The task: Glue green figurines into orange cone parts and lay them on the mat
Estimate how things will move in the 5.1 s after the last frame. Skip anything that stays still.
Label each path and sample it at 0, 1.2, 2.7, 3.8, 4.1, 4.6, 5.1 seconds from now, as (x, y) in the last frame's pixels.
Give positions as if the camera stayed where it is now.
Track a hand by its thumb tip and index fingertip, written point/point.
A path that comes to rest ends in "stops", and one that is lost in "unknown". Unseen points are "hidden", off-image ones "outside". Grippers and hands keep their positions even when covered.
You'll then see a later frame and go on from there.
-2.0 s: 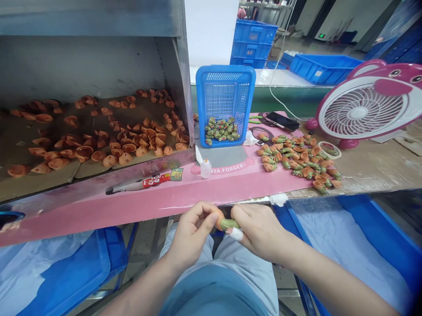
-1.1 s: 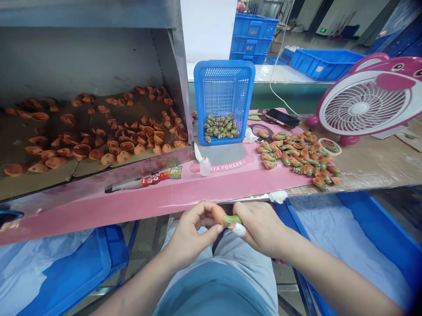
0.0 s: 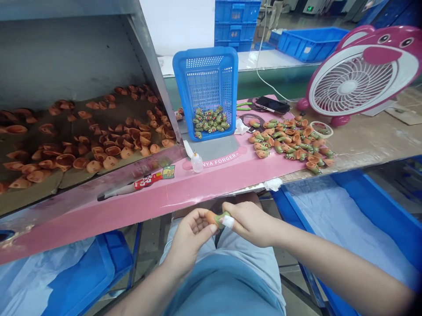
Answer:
orange cone part: (211, 218) (213, 210) (215, 206) (219, 197) (218, 198) (218, 200) (220, 207)
green figurine: (222, 219) (220, 210) (221, 204) (226, 198) (224, 197) (224, 198) (231, 208)
left hand: (219, 224)/(215, 220) (216, 210)/(216, 209) (213, 190)/(220, 203) (223, 199)/(218, 205) (222, 200)/(218, 204) (221, 198)/(220, 202) (223, 210)/(219, 218)
right hand: (222, 219)/(230, 221) (224, 207)/(231, 213) (224, 196)/(227, 213) (228, 195)/(235, 205) (226, 194)/(233, 203) (226, 196)/(233, 205) (229, 207)/(237, 215)

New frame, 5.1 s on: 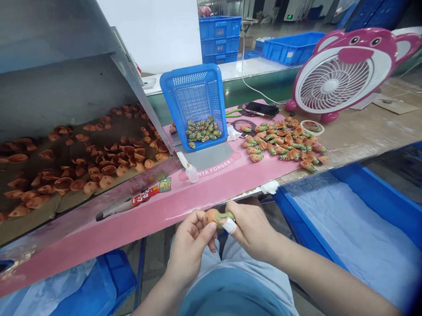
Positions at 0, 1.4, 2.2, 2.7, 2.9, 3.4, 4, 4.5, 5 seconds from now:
orange cone part: (212, 218) (214, 242) (214, 231) (215, 228) (215, 228) (217, 231) (218, 233) (213, 231) (244, 162)
green figurine: (224, 218) (231, 249) (224, 223) (223, 221) (222, 220) (223, 232) (224, 231) (219, 237) (251, 163)
left hand: (216, 221)/(213, 229) (217, 259)/(214, 245) (213, 229)/(207, 222) (218, 227)/(212, 225) (218, 227)/(213, 225) (212, 235)/(214, 228) (214, 234)/(217, 226) (214, 232)/(210, 222) (192, 233)/(188, 216)
right hand: (221, 218)/(231, 225) (230, 263)/(236, 246) (230, 229)/(223, 217) (232, 226)/(220, 216) (235, 225)/(219, 214) (237, 237)/(228, 232) (238, 234)/(229, 228) (233, 247)/(224, 259) (255, 168)/(253, 160)

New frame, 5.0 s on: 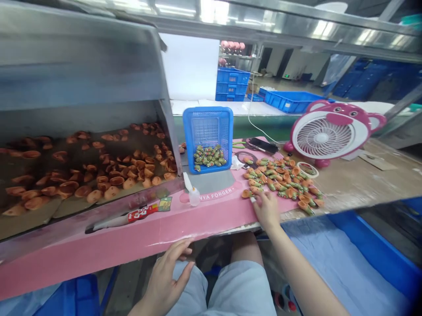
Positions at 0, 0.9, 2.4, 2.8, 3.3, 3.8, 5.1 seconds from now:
clear plastic glue bottle: (194, 197) (193, 200) (217, 205) (215, 214) (249, 248) (236, 279) (237, 281)
orange cone part: hidden hidden (207, 236) (206, 245) (193, 245) (198, 252) (194, 255)
left hand: (187, 264)/(188, 243) (156, 154)/(153, 157) (204, 229)/(203, 233) (208, 238)/(206, 239) (198, 239)/(197, 235) (199, 246)/(202, 244) (196, 249)/(199, 246)
right hand: (255, 202)/(254, 194) (191, 205)/(194, 194) (217, 210)/(220, 204) (214, 220)/(218, 211) (245, 254)/(248, 235) (233, 285)/(236, 258) (235, 290)/(237, 264)

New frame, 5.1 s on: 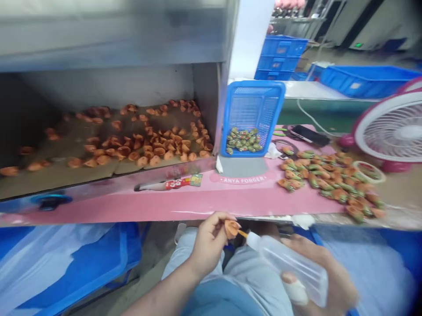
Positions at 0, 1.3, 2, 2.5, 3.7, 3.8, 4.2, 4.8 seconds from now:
clear plastic glue bottle: (290, 267) (288, 263) (285, 264) (285, 262) (285, 259) (285, 260) stops
right hand: (284, 274)/(289, 251) (283, 269)/(289, 244) (282, 268)/(285, 245) (281, 264)/(285, 247) (279, 262)/(286, 246) (278, 262)/(286, 246) (278, 263)/(285, 246) (282, 268)/(287, 247)

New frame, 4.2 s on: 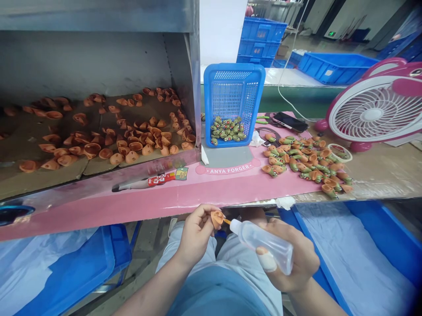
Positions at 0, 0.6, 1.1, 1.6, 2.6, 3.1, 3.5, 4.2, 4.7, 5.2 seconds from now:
clear plastic glue bottle: (264, 244) (265, 245) (225, 196) (191, 173) stops
orange cone part: (217, 219) (216, 218) (197, 201) (172, 188) (174, 195) (224, 213) (224, 217) (223, 216) (223, 218) (226, 219)
green figurine: hidden hidden hidden hidden (227, 152) (237, 212) (234, 215) (232, 213) (234, 214) (237, 215)
left hand: (216, 218)/(219, 213) (217, 216)/(219, 212) (201, 199)/(200, 196) (178, 186)/(175, 181) (185, 190)/(186, 190) (223, 209)/(226, 209) (225, 213)/(227, 214) (225, 214)/(227, 214) (224, 213)/(223, 210) (228, 213)/(227, 210)
right hand: (259, 246)/(265, 230) (262, 250)/(266, 230) (224, 203)/(231, 190) (192, 181)/(191, 165) (229, 148)/(226, 148) (240, 220)/(238, 211) (240, 221)/(235, 216) (239, 221)/(232, 213) (243, 218)/(235, 213) (245, 221)/(237, 216)

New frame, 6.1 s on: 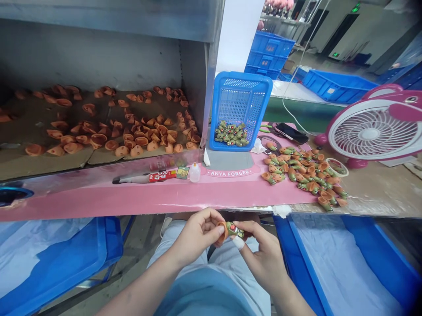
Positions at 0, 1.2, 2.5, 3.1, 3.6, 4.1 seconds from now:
orange cone part: (222, 232) (213, 284) (217, 266) (263, 187) (264, 178) (264, 178)
green figurine: (235, 230) (225, 277) (226, 273) (269, 191) (271, 181) (271, 181)
left hand: (227, 228)/(224, 226) (216, 277)/(212, 277) (218, 269)/(215, 274) (216, 264)/(218, 262) (187, 247)/(191, 244) (150, 145)/(147, 145)
right hand: (238, 239)/(235, 226) (223, 288)/(221, 279) (226, 280)/(224, 286) (270, 193)/(267, 195) (278, 179)/(278, 183) (190, 184)/(198, 168)

